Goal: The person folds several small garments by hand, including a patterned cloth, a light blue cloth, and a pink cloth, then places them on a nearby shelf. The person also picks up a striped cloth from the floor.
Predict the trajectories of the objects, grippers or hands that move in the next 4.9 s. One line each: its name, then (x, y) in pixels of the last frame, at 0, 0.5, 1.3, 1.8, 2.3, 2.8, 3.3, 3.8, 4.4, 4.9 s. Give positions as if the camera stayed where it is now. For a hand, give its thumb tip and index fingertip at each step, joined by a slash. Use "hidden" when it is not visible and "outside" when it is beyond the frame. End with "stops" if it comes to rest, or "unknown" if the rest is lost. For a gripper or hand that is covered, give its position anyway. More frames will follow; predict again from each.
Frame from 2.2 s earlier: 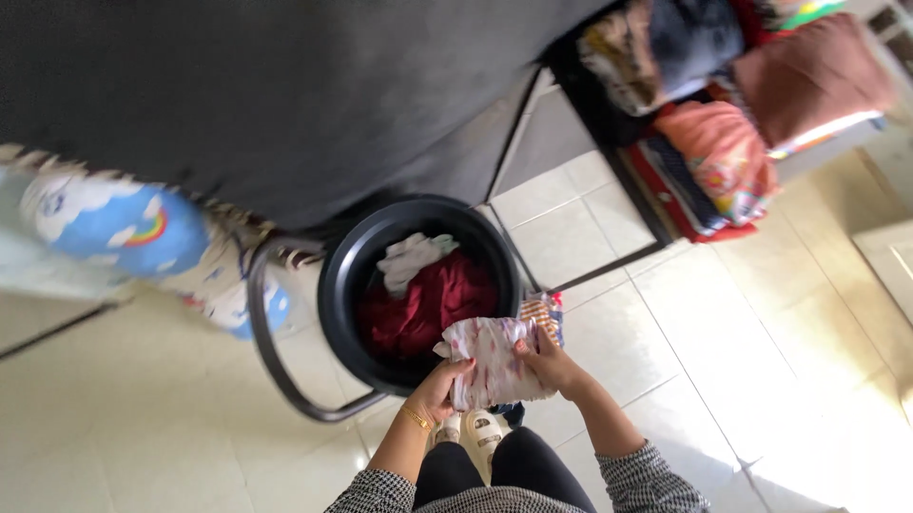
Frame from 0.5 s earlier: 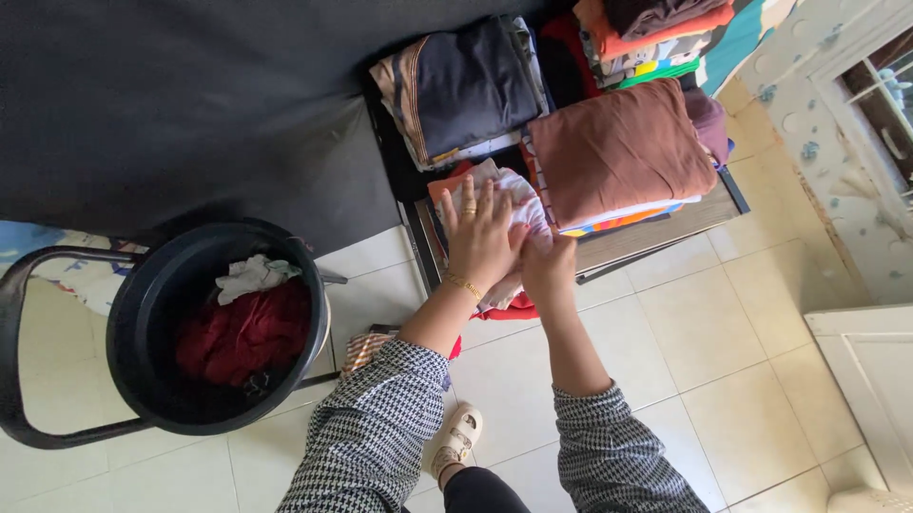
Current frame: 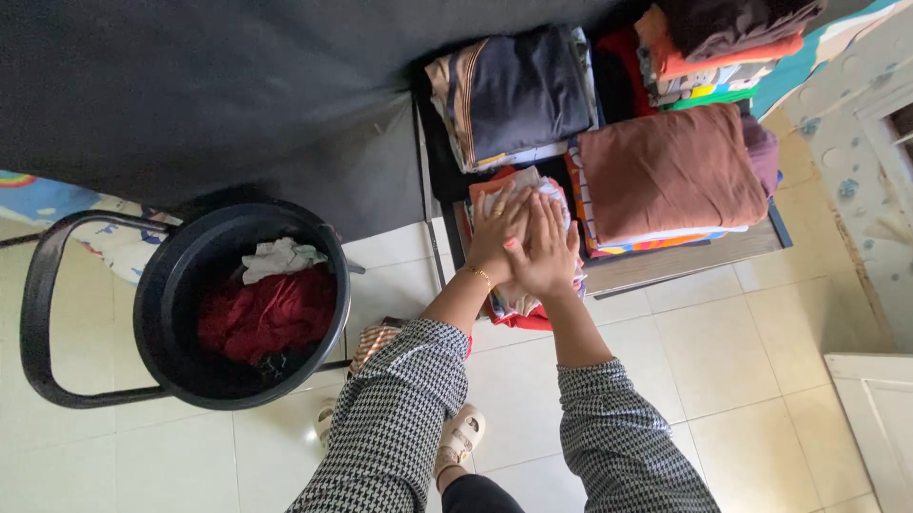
white shorts with colorful print: (275, 259) (275, 259) (275, 259) (280, 260) (233, 266) (217, 320) (334, 402) (573, 487) outside (517, 502)
left hand: (529, 232)/(535, 195) (456, 317)/(438, 278) (270, 355)/(259, 333) (176, 353)/(180, 336) (186, 354)/(194, 345) (214, 283)/(225, 289) (316, 420)/(338, 400) (578, 491)/(598, 474) outside (526, 412)/(537, 397)
right hand: (500, 239)/(534, 197) (494, 236)/(532, 191) (309, 308)/(315, 291) (267, 271)/(294, 259) (258, 277)/(261, 273) (237, 295)/(220, 299) (430, 407)/(411, 378) outside/(597, 503) outside outside/(552, 474)

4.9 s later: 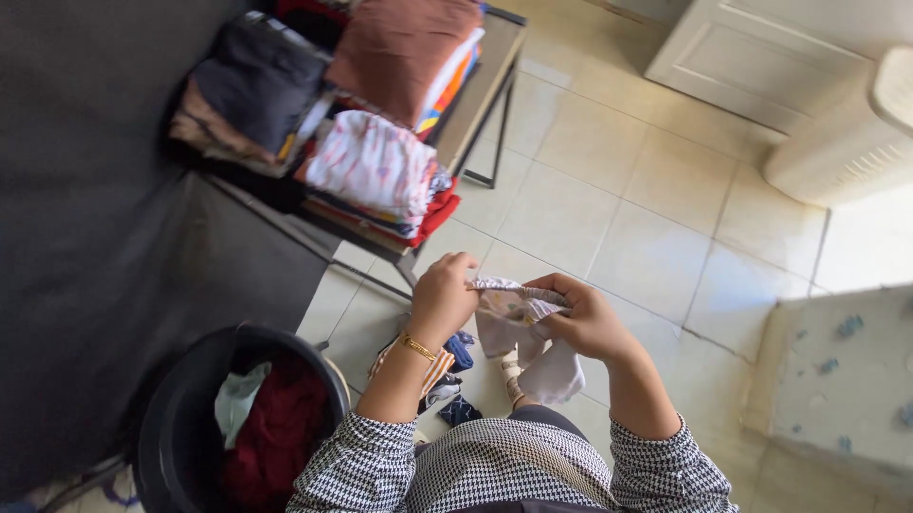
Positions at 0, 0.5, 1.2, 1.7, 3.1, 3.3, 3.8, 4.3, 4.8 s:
white shorts with colorful print: (525, 335) (365, 353) (321, 379) (369, 369) (273, 423) (270, 411) (296, 395) (322, 399) (337, 385)
left hand: (479, 284)/(475, 269) (313, 367)/(333, 350) (305, 397)/(300, 374) (353, 407)/(340, 400) (222, 464)/(220, 458) (204, 459)/(192, 440) (302, 448)/(295, 449) (356, 423)/(363, 423) (366, 414)/(372, 419)
right hand: (539, 319)/(522, 294) (443, 305)/(440, 295) (407, 376)/(365, 372) (391, 354)/(406, 323) (343, 337)/(344, 330) (334, 322)/(325, 325) (362, 429)/(354, 437) (374, 442)/(365, 425) (362, 355)/(372, 348)

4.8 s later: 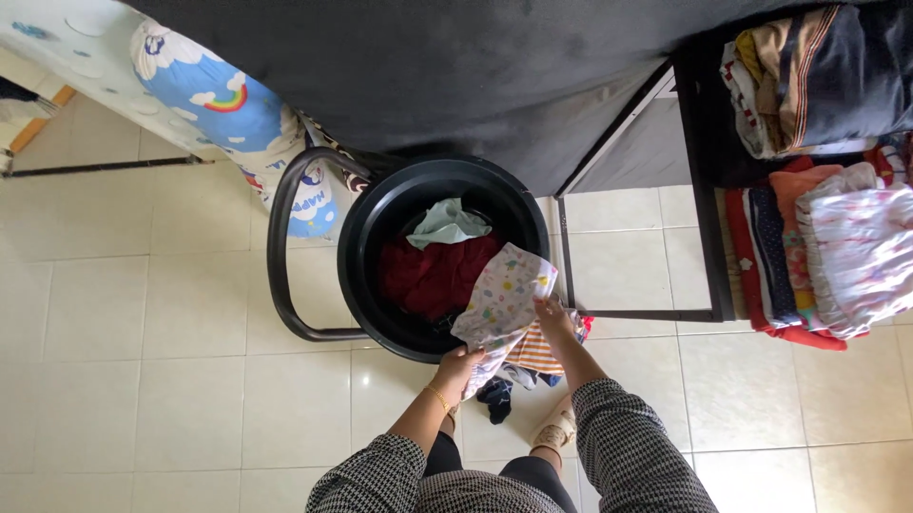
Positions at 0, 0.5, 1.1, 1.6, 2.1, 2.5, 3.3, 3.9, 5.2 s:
white shorts with colorful print: (502, 306) (507, 312) (492, 321) (505, 331) (502, 358) (479, 371) (501, 338) (488, 321) (821, 237)
left hand: (491, 348)/(486, 353) (476, 328)/(472, 326) (451, 315)/(431, 319) (471, 337)/(471, 332) (471, 344)/(495, 353) (430, 323)/(487, 281) (469, 314)/(469, 302) (441, 311)/(451, 289) (823, 222)/(809, 230)
right hand: (528, 304)/(533, 305) (562, 303)/(563, 309) (556, 321)/(555, 300) (534, 349)/(540, 328) (520, 351)/(520, 336) (538, 360)/(531, 371) (553, 355)/(565, 314) (537, 350)/(543, 313) (898, 389)/outside

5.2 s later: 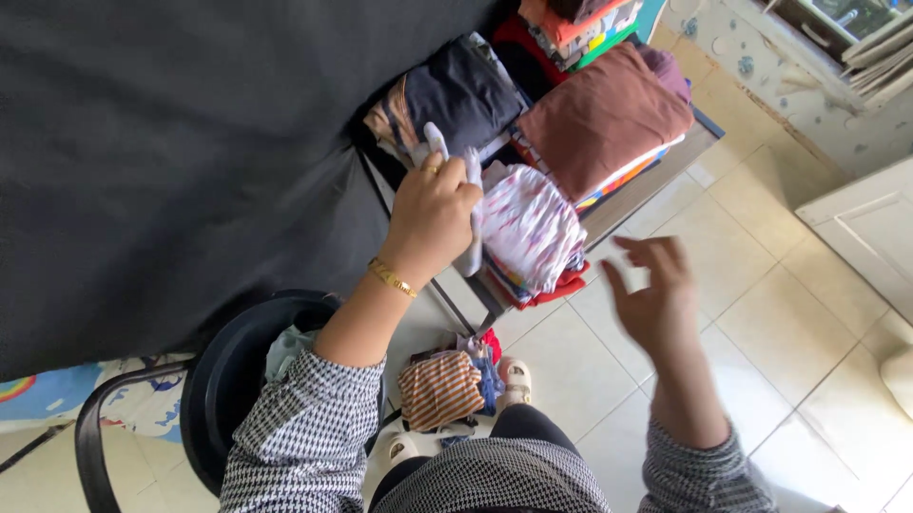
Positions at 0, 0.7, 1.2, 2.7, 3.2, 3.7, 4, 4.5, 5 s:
white shorts with colorful print: (469, 207) (580, 164) (539, 203) (562, 189) stops
pale mint-blue shorts: (288, 349) (288, 349) (288, 349) (288, 349) (288, 349) (318, 342) (254, 371) (175, 440) (259, 409)
left hand: (467, 197)/(464, 205) (519, 123)/(525, 126) (494, 182)/(505, 165) (430, 354)/(396, 346) (364, 439)/(342, 432) (325, 477)/(316, 465) (301, 460)/(285, 449) (267, 421)/(236, 417) (265, 450)/(265, 444)
right hand: (600, 263)/(614, 241) (637, 203)/(637, 193) (551, 233)/(552, 211) (473, 258)/(465, 226) (379, 369)/(369, 347) (357, 343)/(354, 340) (300, 359)/(289, 364) (220, 395)/(209, 406) (305, 310)/(290, 309)

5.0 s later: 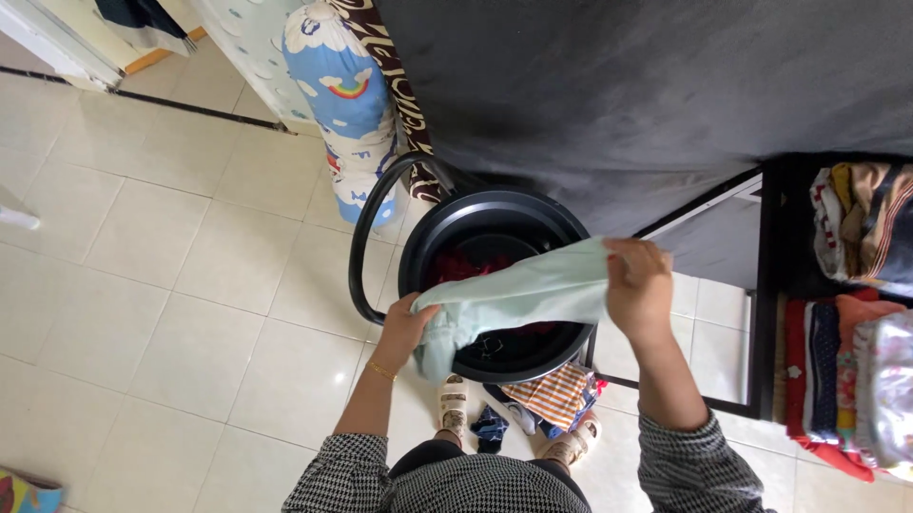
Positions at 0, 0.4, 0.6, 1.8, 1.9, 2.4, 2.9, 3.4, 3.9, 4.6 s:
pale mint-blue shorts: (511, 298) (471, 356) (482, 357) (521, 339) (494, 321) (500, 369) (418, 376) (438, 358) (450, 418) outside
left hand: (440, 308)/(436, 301) (498, 344)/(497, 321) (494, 357)/(492, 321) (468, 314)/(456, 318) (448, 325)/(465, 304) (462, 369)/(453, 405) (379, 390)/(369, 384) (391, 422)/(374, 423) (413, 457)/(388, 469) outside
right hand: (606, 261)/(603, 250) (494, 350)/(494, 323) (508, 339)/(503, 321) (576, 329)/(568, 306) (582, 324)/(584, 310) (518, 327)/(501, 331) (469, 369)/(476, 340) (476, 305)/(490, 286) (493, 337)/(508, 316) (526, 351)/(536, 344)

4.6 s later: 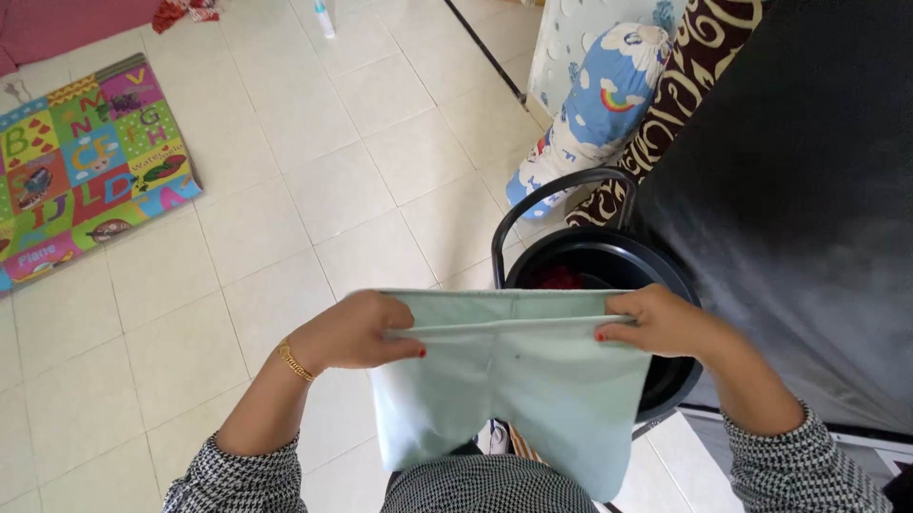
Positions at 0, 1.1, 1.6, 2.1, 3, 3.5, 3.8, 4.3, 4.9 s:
pale mint-blue shorts: (506, 382) (505, 305) (496, 349) (489, 288) (561, 339) (627, 343) (674, 361) (697, 397) (695, 431)
left hand: (422, 345)/(387, 350) (400, 246)/(391, 228) (484, 334)/(481, 340) (504, 311)/(494, 296) (565, 328)/(576, 293) (591, 318)/(588, 271) (613, 329)/(639, 276) (671, 333)/(680, 314) (695, 377)/(725, 344)
right hand: (603, 331)/(614, 333) (588, 309)/(582, 299) (480, 396)/(458, 383) (532, 313)/(523, 313) (616, 330)/(598, 332) (690, 381)/(695, 355) (722, 417)/(746, 395) (744, 469)/(756, 455) (746, 497)/(743, 486)

